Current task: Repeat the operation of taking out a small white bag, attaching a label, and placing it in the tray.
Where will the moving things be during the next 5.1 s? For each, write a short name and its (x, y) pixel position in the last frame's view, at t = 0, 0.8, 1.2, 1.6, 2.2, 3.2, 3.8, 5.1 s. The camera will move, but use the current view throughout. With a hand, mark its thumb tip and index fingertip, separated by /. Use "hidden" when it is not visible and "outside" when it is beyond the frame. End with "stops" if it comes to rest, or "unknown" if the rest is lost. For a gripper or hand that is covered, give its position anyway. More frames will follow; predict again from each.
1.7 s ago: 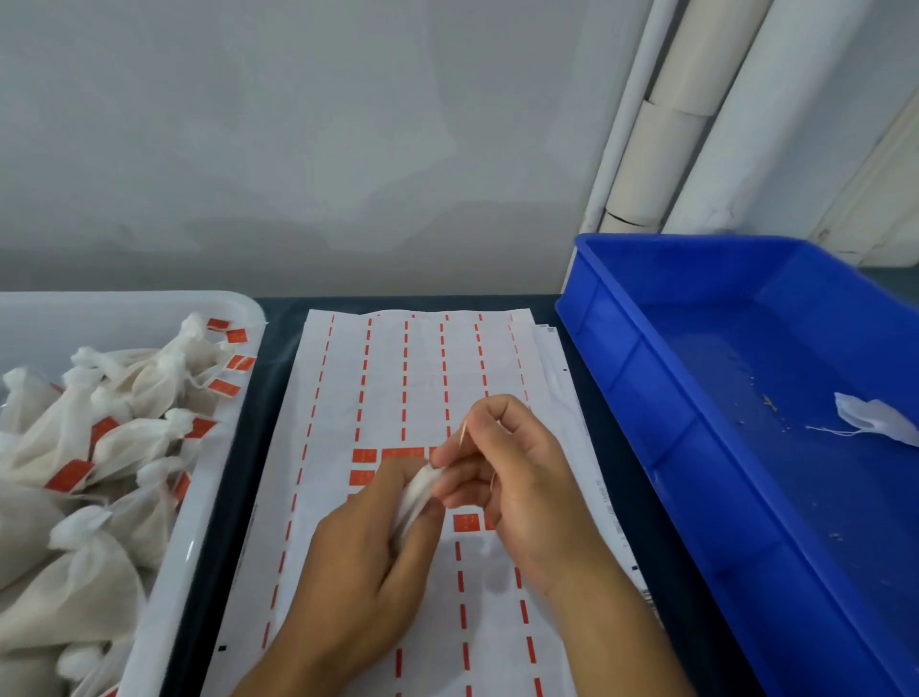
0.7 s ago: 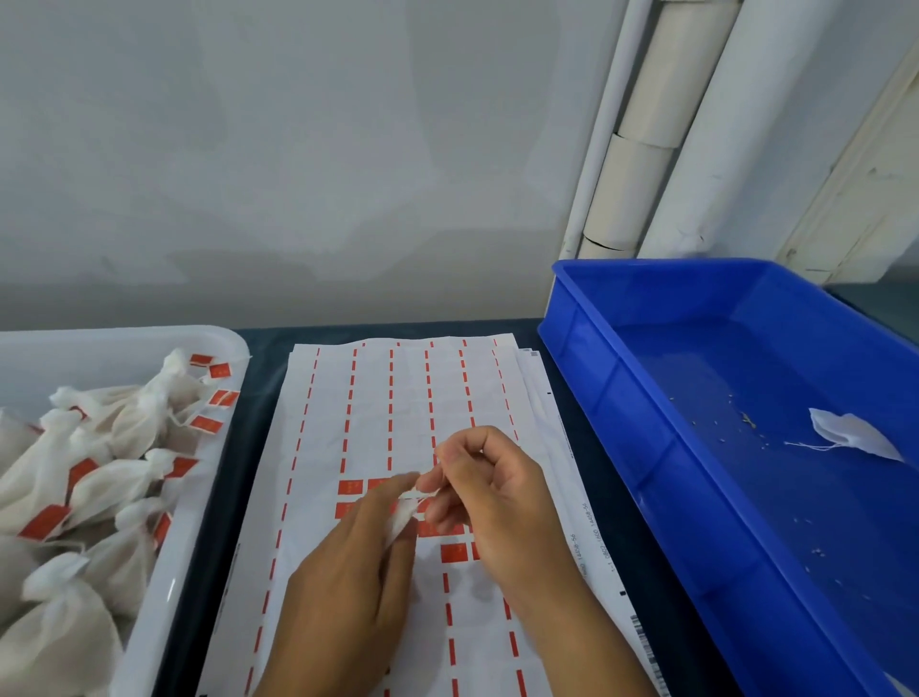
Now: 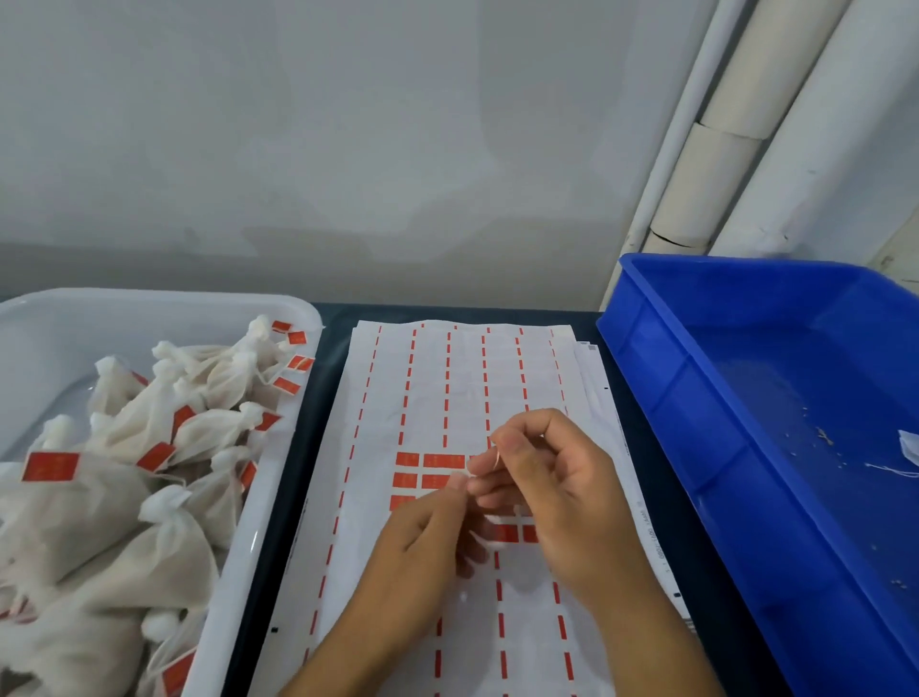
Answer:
small white drawstring bag: (468, 500) (437, 462) (462, 517) (474, 530) (458, 525) (476, 482) (496, 492) (479, 511)
left hand: (456, 470)/(502, 514) (420, 465)/(449, 506) (484, 520)/(497, 517) (450, 487)/(483, 518) (424, 465)/(462, 503) (479, 490)/(486, 478) (446, 471)/(444, 478) (461, 491)/(461, 503)
right hand: (497, 435)/(485, 448) (478, 456)/(469, 451) (444, 490)/(429, 453) (461, 474)/(450, 433) (439, 527)/(426, 504) (473, 462)/(457, 459) (503, 439)/(478, 470) (471, 476)/(451, 471)

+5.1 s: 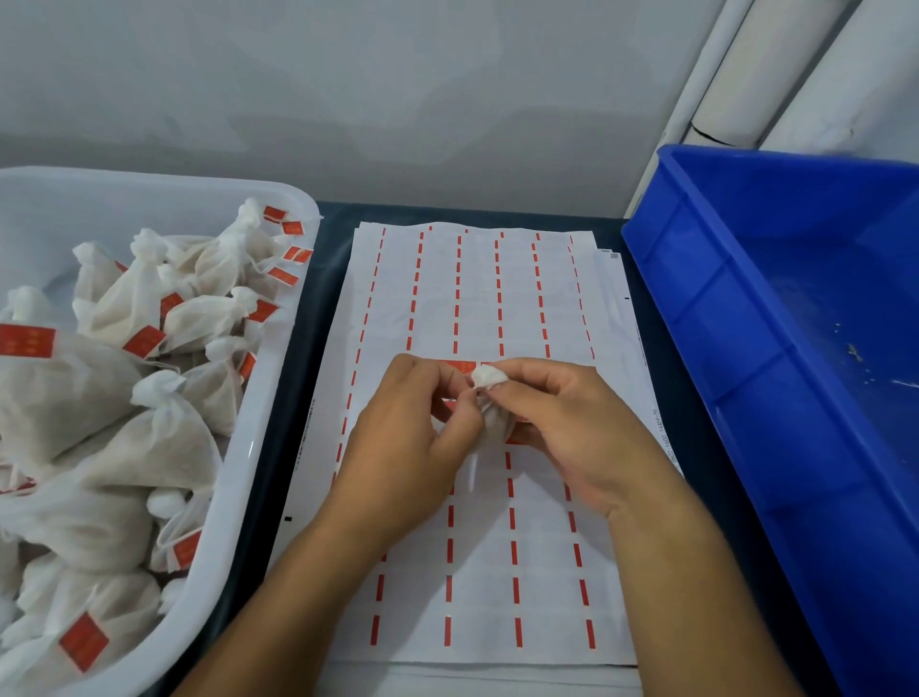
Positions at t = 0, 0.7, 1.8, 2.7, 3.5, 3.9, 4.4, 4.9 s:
small white drawstring bag: (492, 410) (491, 415) (419, 365) (465, 405) (451, 427) (484, 426) (500, 413) (490, 416)
left hand: (474, 389)/(473, 401) (452, 373)/(470, 398) (432, 378)/(476, 377) (492, 408)/(526, 446) (448, 366)/(479, 427) (425, 368)/(465, 420) (470, 393)/(481, 423) (480, 377)/(491, 406)
right hand: (485, 374)/(464, 369) (484, 383)/(478, 362) (446, 412)/(428, 401) (466, 385)/(448, 366) (460, 426)/(443, 409) (468, 431)/(442, 388) (479, 405)/(459, 384) (488, 378)/(472, 376)

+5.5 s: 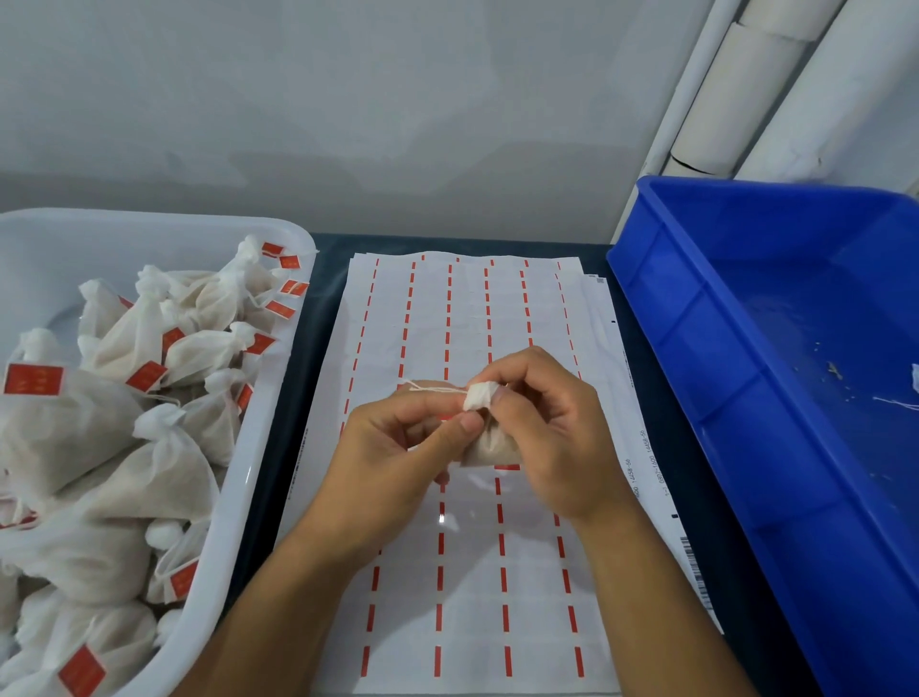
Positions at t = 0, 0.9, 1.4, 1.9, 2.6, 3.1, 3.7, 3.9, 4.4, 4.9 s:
small white drawstring bag: (490, 431) (476, 429) (475, 433) (488, 438) (482, 446) (481, 419) (421, 453) (424, 449) (404, 426) (404, 423)
left hand: (475, 418)/(492, 403) (453, 391)/(469, 403) (457, 401)/(449, 386) (472, 420)/(467, 395) (430, 414)/(437, 448) (401, 390)/(399, 411) (400, 360)/(426, 371) (412, 372)/(428, 348) (539, 481)/(525, 424) (534, 479)/(517, 433)
right hand: (491, 386)/(475, 390) (478, 385)/(453, 402) (474, 387)/(444, 401) (478, 387)/(458, 409) (461, 392)/(472, 411) (438, 421)/(434, 379) (595, 404)/(615, 391) (596, 407)/(620, 387) (568, 433)/(554, 409) (545, 435)/(531, 410)

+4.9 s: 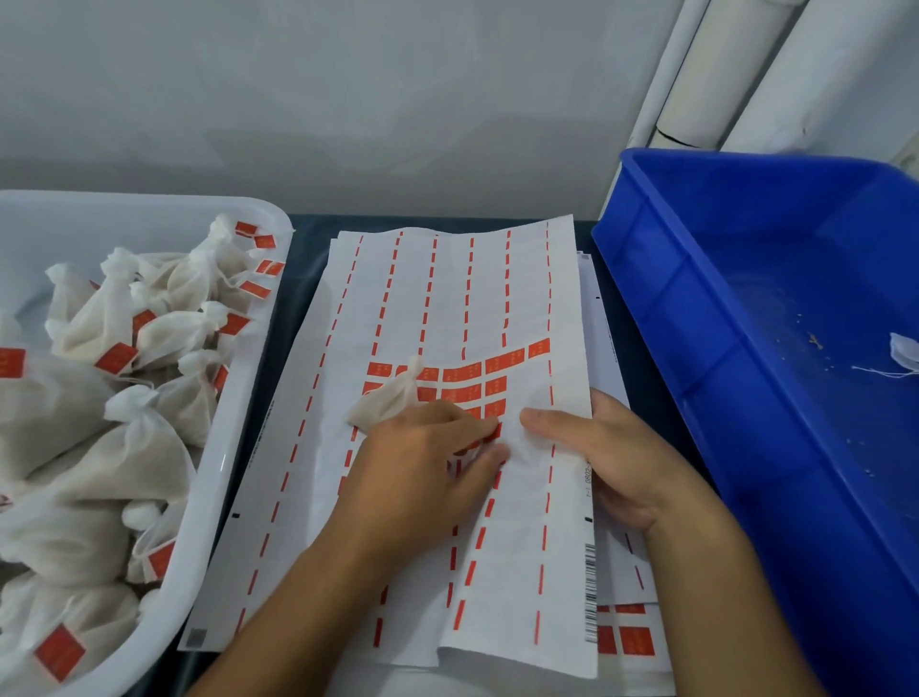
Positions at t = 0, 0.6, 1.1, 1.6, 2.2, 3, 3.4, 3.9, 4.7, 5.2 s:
small white drawstring bag: (385, 401) (391, 400) (393, 397) (393, 397) (393, 397) (392, 399) hidden hidden (435, 396) (453, 424)
red sticker label: (488, 433) (488, 433) (503, 433) (511, 433) (510, 435) (485, 419) (477, 396) (430, 365) (477, 332) (497, 325)
left hand: (515, 452)/(500, 409) (505, 442)/(503, 425) (496, 431)/(495, 438) (514, 441)/(510, 428) (501, 429)/(500, 438) (477, 412)/(477, 428) (473, 398)/(471, 400) (445, 387)/(442, 379) (461, 390)/(446, 342) (439, 393)/(450, 350)
right hand: (527, 410)/(513, 386) (514, 414)/(507, 385) (519, 412)/(511, 386) (511, 417)/(506, 385) (516, 417)/(513, 386) (541, 413)/(548, 384) (556, 409)/(601, 348) (456, 367)/(456, 373) (491, 350)/(503, 336) (502, 341)/(506, 329)

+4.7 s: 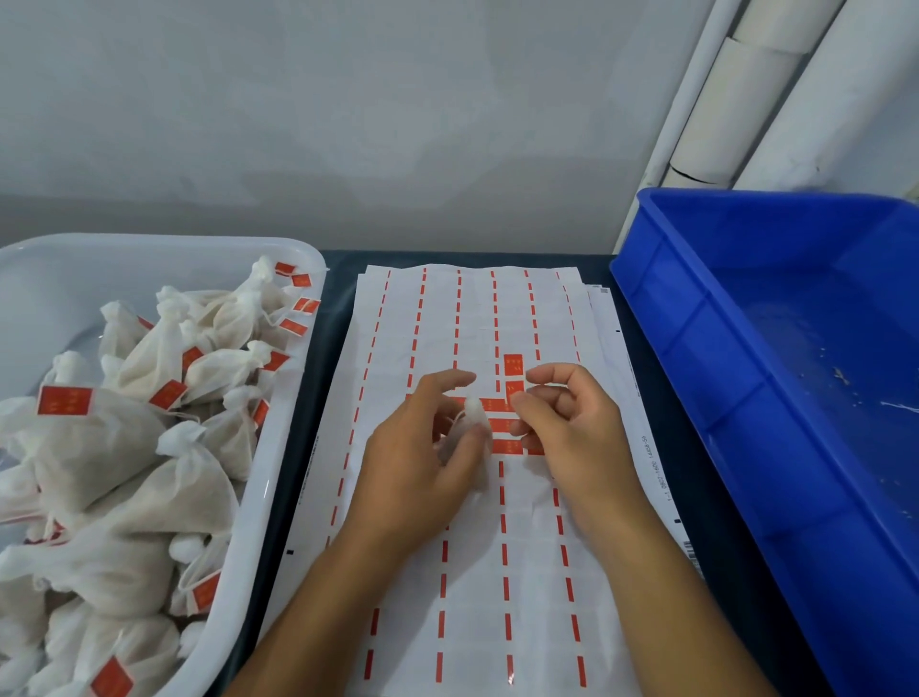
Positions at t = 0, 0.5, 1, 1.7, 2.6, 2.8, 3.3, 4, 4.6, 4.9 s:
small white drawstring bag: (464, 431) (484, 460) (484, 473) (479, 498) (483, 501) (483, 501) (466, 477) (453, 460) (451, 462) (469, 462)
red sticker label: (514, 377) (527, 371) (527, 369) (547, 367) (481, 422) (480, 420) (490, 409) (499, 397) (491, 404) (499, 403)
left hand: (488, 424)/(475, 378) (471, 430)/(480, 387) (476, 431)/(487, 421) (489, 425)/(479, 400) (490, 434)/(475, 387) (486, 433)/(466, 373) (510, 445)/(484, 372) (495, 417)/(491, 402) (485, 416)/(487, 412) (507, 444)/(497, 403)
right hand: (518, 386)/(529, 372) (529, 377)/(532, 365) (528, 380)/(531, 364) (545, 378)/(537, 371) (499, 426)/(522, 413) (500, 421)/(501, 408) (505, 404)/(504, 405) (508, 395)/(530, 394) (498, 401)/(489, 397) (510, 396)/(504, 404)

